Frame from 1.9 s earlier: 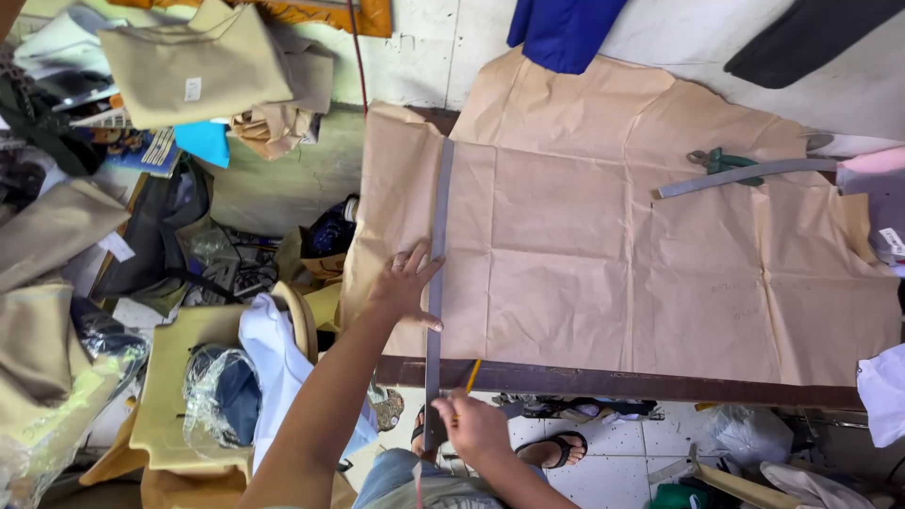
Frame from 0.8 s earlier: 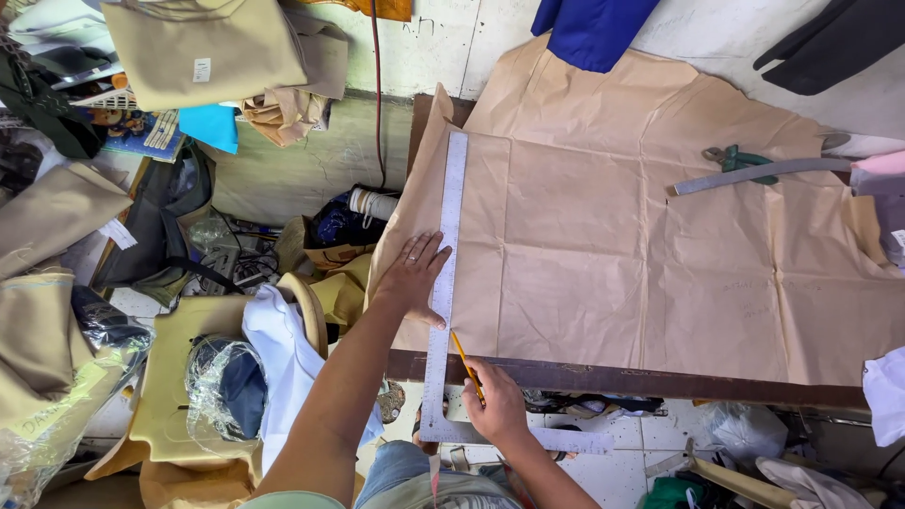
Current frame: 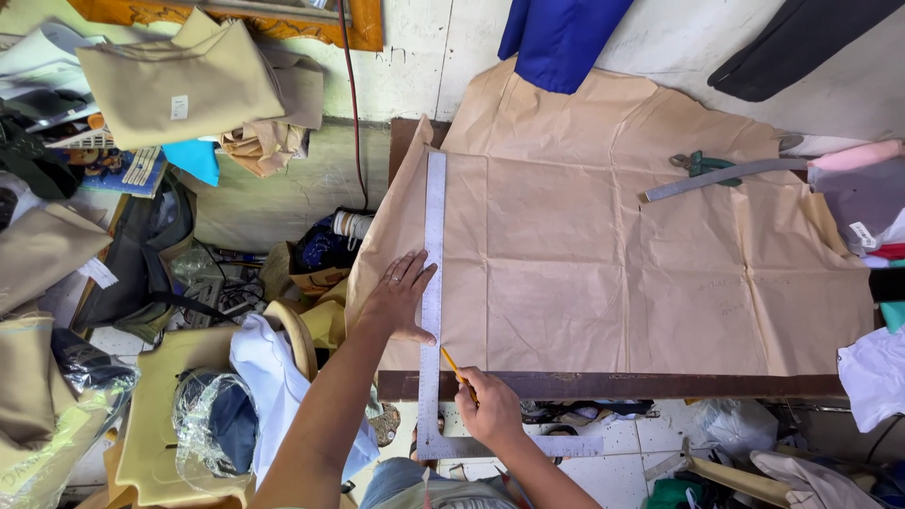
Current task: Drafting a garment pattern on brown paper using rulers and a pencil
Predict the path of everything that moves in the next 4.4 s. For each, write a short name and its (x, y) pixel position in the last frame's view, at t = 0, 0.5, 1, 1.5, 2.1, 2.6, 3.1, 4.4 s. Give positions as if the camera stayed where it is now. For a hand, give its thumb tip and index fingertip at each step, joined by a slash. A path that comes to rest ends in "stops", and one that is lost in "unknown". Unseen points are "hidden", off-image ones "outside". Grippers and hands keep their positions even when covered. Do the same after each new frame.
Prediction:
metal L-square ruler: (430, 339) (431, 337) (429, 336) (427, 331) (420, 331) (410, 340) stops
yellow pencil: (458, 375) (457, 373) (463, 257) (455, 208) (482, 397) (450, 374) (440, 375) (436, 371)
left hand: (432, 345)/(434, 263) (433, 345)/(434, 263) (435, 342)/(433, 266) (429, 344)/(432, 262) (429, 345)/(417, 263) (412, 349)/(411, 263) stops
right hand: (464, 389)/(460, 377) (462, 389)/(458, 375) (461, 269)/(463, 254) (455, 216)/(452, 208) (486, 408)/(472, 388) (448, 387)/(444, 366) (442, 390)/(438, 371) (437, 381)/(437, 373)

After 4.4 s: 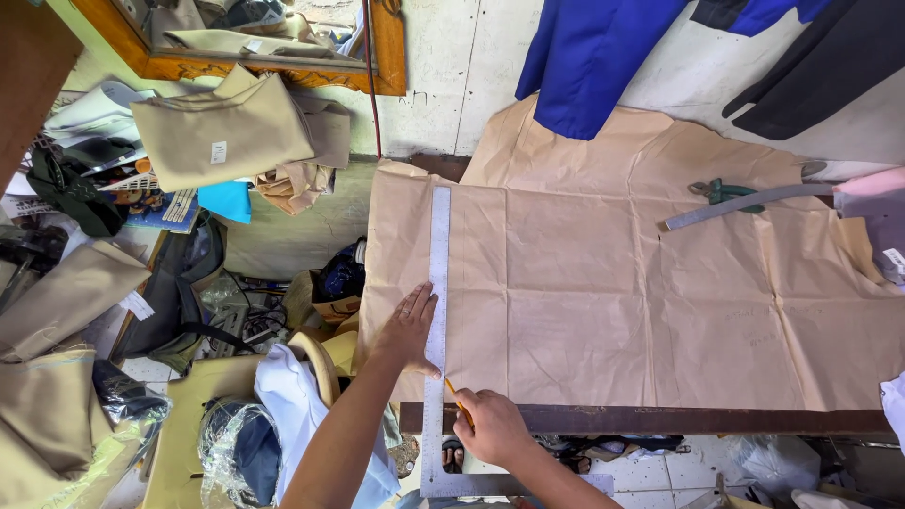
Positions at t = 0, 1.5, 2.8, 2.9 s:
metal L-square ruler: (434, 370) (433, 374) (533, 295) (542, 288)
yellow pencil: (461, 404) (496, 436) (752, 227) (729, 217)
right hand: (462, 415)/(461, 407) (503, 470)/(503, 456) (719, 256)/(734, 254) (697, 247)/(709, 240)

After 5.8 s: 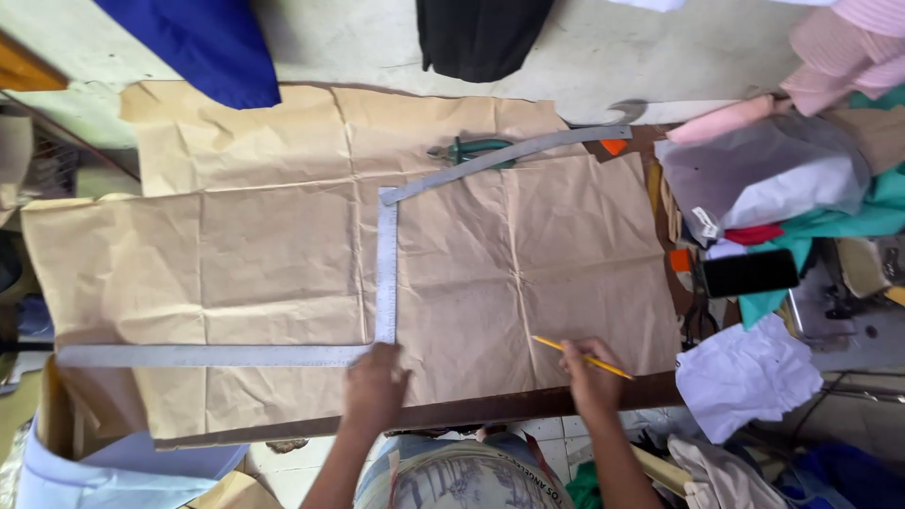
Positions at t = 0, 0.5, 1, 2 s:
metal L-square ruler: (269, 355) (259, 351) (270, 365) (367, 337)
yellow pencil: (583, 358) (554, 355) (542, 364) (560, 358)
left hand: (409, 371)/(401, 349) (371, 367)/(359, 340) (378, 370)/(375, 341) (497, 331)/(489, 314)
right hand: (566, 343)/(567, 354) (535, 342)/(529, 341) (548, 347)/(548, 360) (543, 342)/(538, 334)

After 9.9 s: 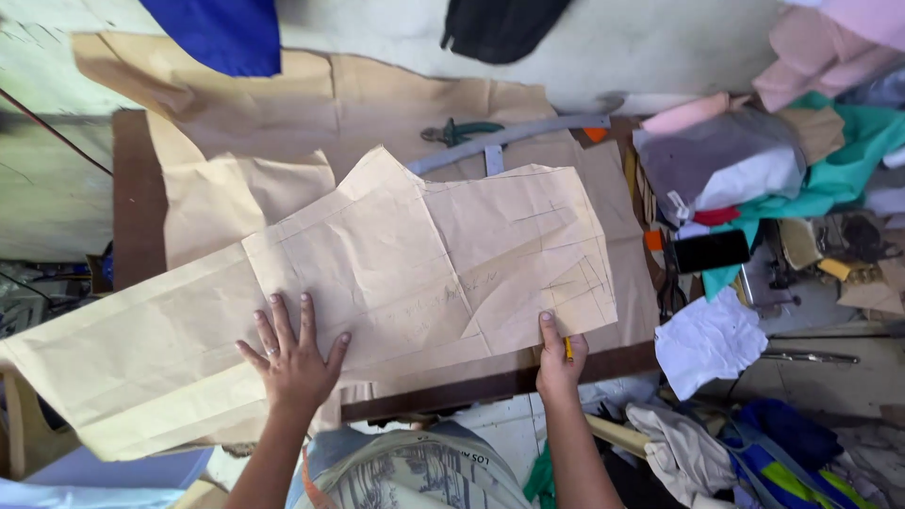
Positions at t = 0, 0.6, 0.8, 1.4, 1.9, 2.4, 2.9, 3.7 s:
yellow pencil: (568, 348) (600, 380) (603, 381) (604, 370) (596, 367) (583, 359) (583, 356) (580, 352)
brown paper trouser pattern piece: (346, 297) (366, 321) (364, 325) (361, 321) (356, 319) (345, 314) stops
left hand: (346, 336)/(304, 294) (363, 375)/(321, 351) (358, 405)/(313, 396) (239, 427)/(214, 452) (218, 415)/(187, 455) (195, 393)/(173, 412) (196, 385)/(171, 398) (194, 388)/(165, 396)
right hand: (545, 314)/(553, 308) (582, 355)/(590, 352) (588, 356)/(591, 352) (591, 345)/(600, 342) (576, 347)/(585, 342) (553, 350)/(580, 340) stops

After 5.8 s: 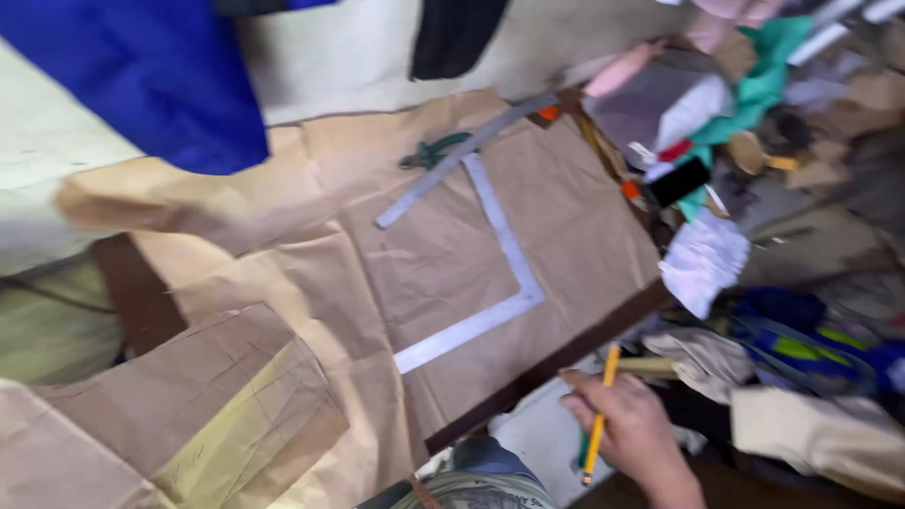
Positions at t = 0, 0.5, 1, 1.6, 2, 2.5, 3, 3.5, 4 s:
yellow pencil: (601, 413) (549, 443) (608, 363) (597, 296) (596, 296) (585, 301) (619, 295) (610, 299) (609, 299)
brown paper trouser pattern piece: hidden hidden (361, 355) (529, 275) (529, 275) hidden hidden hidden hidden
right hand: (565, 404)/(566, 377) (520, 443)/(524, 420) (586, 342)/(582, 334) (575, 289)/(570, 281) (574, 291)/(571, 289) (568, 298)/(569, 297) (597, 280)/(586, 272) (591, 291)/(581, 282) (589, 291)/(577, 282)

